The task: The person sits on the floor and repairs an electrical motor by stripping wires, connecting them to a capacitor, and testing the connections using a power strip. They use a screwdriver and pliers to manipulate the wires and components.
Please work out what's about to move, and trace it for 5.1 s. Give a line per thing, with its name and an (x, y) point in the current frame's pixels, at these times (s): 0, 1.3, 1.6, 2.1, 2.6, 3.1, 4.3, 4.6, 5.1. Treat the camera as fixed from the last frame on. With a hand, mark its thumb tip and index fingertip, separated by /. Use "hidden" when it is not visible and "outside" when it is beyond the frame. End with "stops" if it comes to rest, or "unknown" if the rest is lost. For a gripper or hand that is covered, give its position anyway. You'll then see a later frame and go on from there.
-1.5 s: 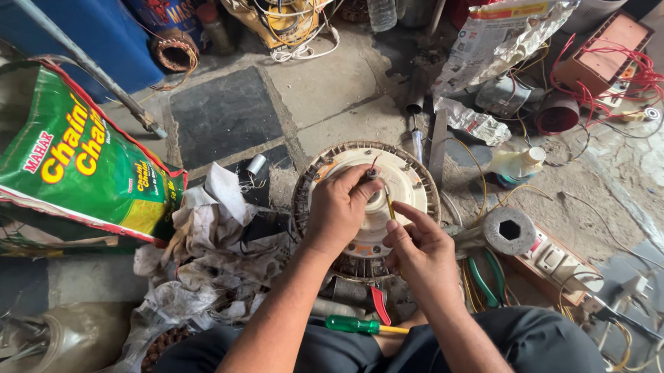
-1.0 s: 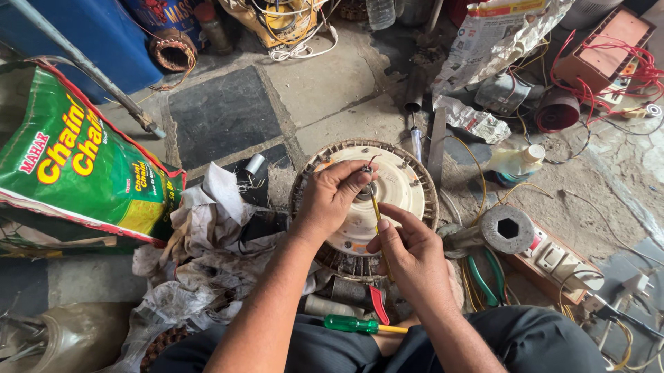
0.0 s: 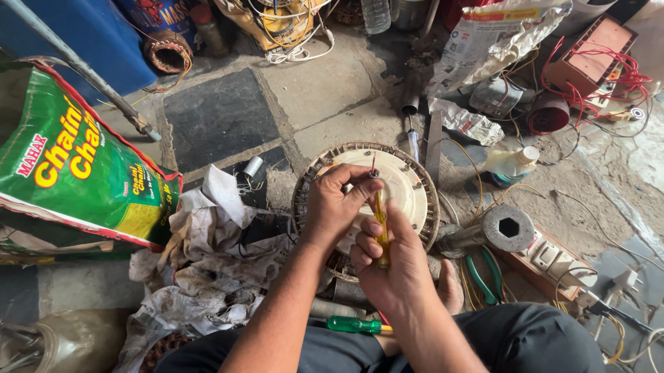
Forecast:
yellow tester screwdriver: (381, 226) (391, 170) (395, 171) (391, 173) (396, 229) (383, 214) (394, 229) (394, 208) (391, 174)
left hand: (380, 183)/(372, 172) (376, 186)/(372, 174) (374, 183)/(371, 173) (373, 182)/(370, 172) (368, 177)/(371, 170) (367, 177)/(373, 169) (377, 181)/(370, 172) stops
right hand: (394, 203)/(377, 201) (383, 188)/(383, 186) (380, 185)/(379, 175) (380, 187)/(378, 183) (392, 239)/(391, 201) (384, 228)/(380, 207) (398, 200)/(392, 200) (397, 211)/(384, 212) (380, 185)/(386, 176)

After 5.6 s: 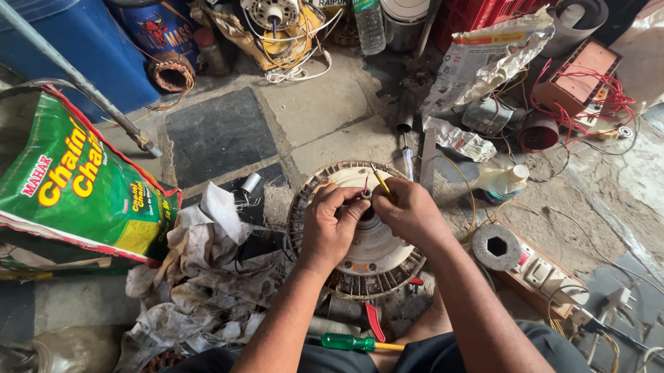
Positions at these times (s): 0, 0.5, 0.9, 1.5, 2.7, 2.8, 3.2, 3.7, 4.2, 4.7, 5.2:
yellow tester screwdriver: (384, 185) (400, 184) (373, 234) (384, 221) (377, 240) (374, 240) (374, 238) (383, 221) (382, 188) (393, 182) (402, 197)
right hand: (375, 199)/(374, 200) (388, 189)/(381, 196) (379, 254)/(375, 229) (395, 233)/(384, 220) (383, 228)/(369, 225) (383, 227)/(363, 228) (381, 228)/(368, 230) (384, 227)/(372, 228) (375, 200)/(384, 195) (384, 193)/(383, 200) (384, 209)/(383, 213)

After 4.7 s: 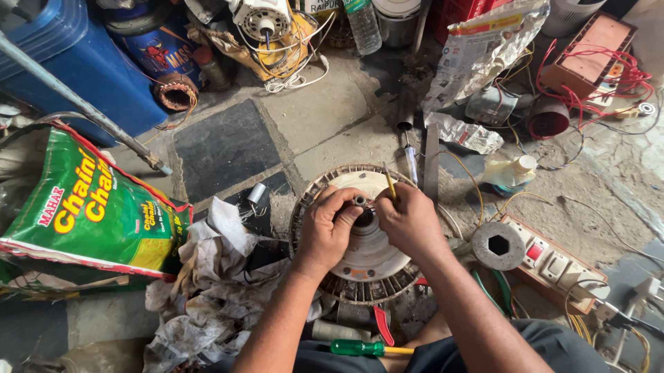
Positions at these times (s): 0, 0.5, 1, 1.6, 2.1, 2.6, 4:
yellow tester screwdriver: (391, 189) (400, 205) (409, 207) (416, 203) (411, 204) (411, 210) (413, 202)
left hand: (361, 205)/(361, 196) (360, 207)/(362, 198) (359, 207)/(361, 197) (357, 205)/(361, 197) (359, 204)/(361, 194) (209, 263)/(207, 253) (348, 199)/(343, 176)
right hand: (382, 201)/(382, 208) (383, 218)/(382, 222) (384, 209)/(383, 213) (388, 199)/(387, 202) (378, 210)/(380, 205) (385, 211)/(385, 213) (387, 201)/(387, 202)

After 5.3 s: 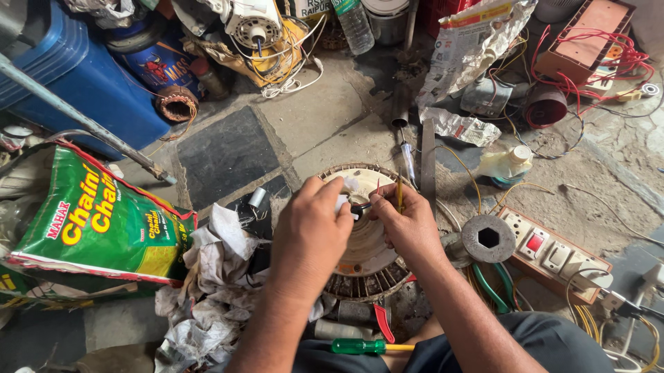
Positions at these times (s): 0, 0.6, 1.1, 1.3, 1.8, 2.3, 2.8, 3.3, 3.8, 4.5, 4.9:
yellow tester screwdriver: (399, 195) (398, 195) (402, 195) (401, 194) (402, 196) (404, 196) (411, 191) (380, 226) (394, 206) (399, 196) (410, 194)
cream ceiling fan motor: (356, 222) (355, 221) (359, 220) (358, 219) (357, 220) (356, 221) (357, 224) (336, 235) (336, 231) (340, 221) (346, 220)
white plastic wire connector clamp: (345, 195) (352, 197) (349, 202) (348, 201) (347, 205) (350, 207) (349, 214) (347, 217) (352, 209) (353, 201) (359, 201)
stained white rag: (221, 249) (221, 249) (221, 249) (221, 249) (221, 249) (221, 249) (221, 249) (221, 249) (177, 270) (203, 263) (203, 263)
left hand: (345, 202)/(337, 180) (362, 209)/(345, 186) (348, 197)/(352, 180) (348, 196)/(348, 181) (347, 197)/(352, 194) (335, 198)/(344, 188) (344, 201)/(344, 194) (299, 254)/(299, 240) (219, 272)/(203, 270) (219, 215)/(223, 215) (221, 203)/(226, 203)
right hand: (374, 196)/(375, 201) (368, 205)/(377, 204) (371, 206)/(380, 205) (371, 207)/(378, 206) (369, 207)/(376, 207) (373, 199)/(374, 195) (392, 195)/(388, 179) (357, 217)/(357, 204) (365, 208)/(368, 198) (376, 204)/(378, 193) (384, 199)/(387, 189)

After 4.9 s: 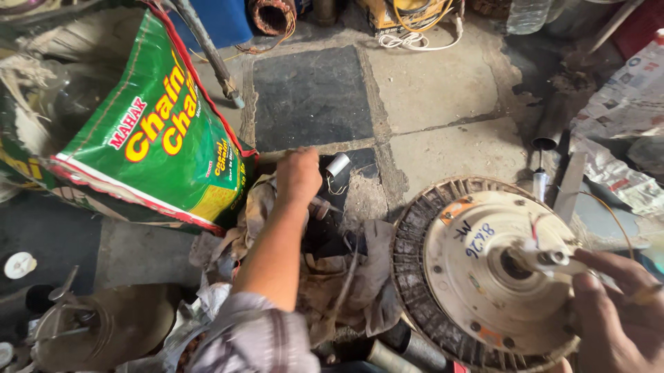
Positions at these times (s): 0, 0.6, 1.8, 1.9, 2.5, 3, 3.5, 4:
yellow tester screwdriver: (643, 295) hidden (597, 362) (598, 364) outside outside outside (616, 246)
cream ceiling fan motor: (506, 271) outside (552, 300) (552, 303) (557, 326) (582, 352) (545, 323) (571, 331)
white plastic wire connector clamp: (552, 264) (611, 350) (583, 277) (581, 273) (548, 254) (552, 257) (544, 252) hidden
left hand: (312, 158)/(316, 160) (424, 348)/(450, 348) (579, 267)/(563, 251) (581, 262)/(561, 248) (563, 225)/(535, 242) (573, 238)/(551, 238) (563, 229)/(545, 226) (563, 226)/(545, 226)
right hand: (588, 278)/(589, 262) outside (566, 351)/(558, 333) (564, 351)/(558, 334) outside outside outside (586, 282)/(580, 263)

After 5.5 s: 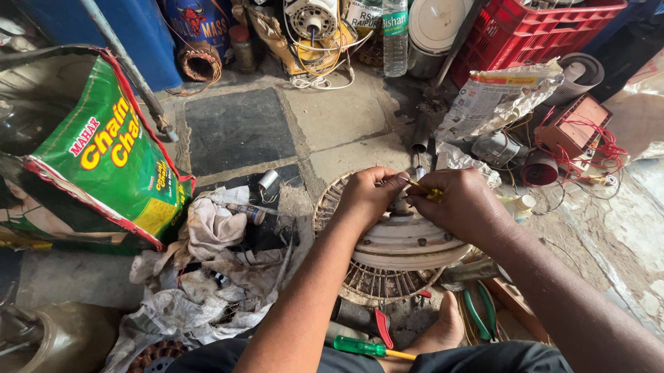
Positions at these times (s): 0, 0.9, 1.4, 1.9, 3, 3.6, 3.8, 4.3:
yellow tester screwdriver: (423, 189) (423, 193) (417, 192) (433, 225) (464, 193) (450, 190) (443, 187) (440, 174)
cream ceiling fan motor: (407, 236) (409, 239) (409, 240) (421, 260) (409, 232) stops
left hand: (406, 178)/(401, 181) (410, 177)/(401, 183) (413, 177)/(408, 187) (433, 196)/(427, 198) (415, 171)/(411, 182) (414, 167)/(411, 179) stops
right hand: (415, 202)/(414, 190) (415, 204)/(420, 197) (412, 204)/(420, 200) (429, 229)/(432, 217) (451, 199)/(457, 193) (435, 198)/(437, 178) (433, 192)/(437, 181) (428, 181)/(433, 172)

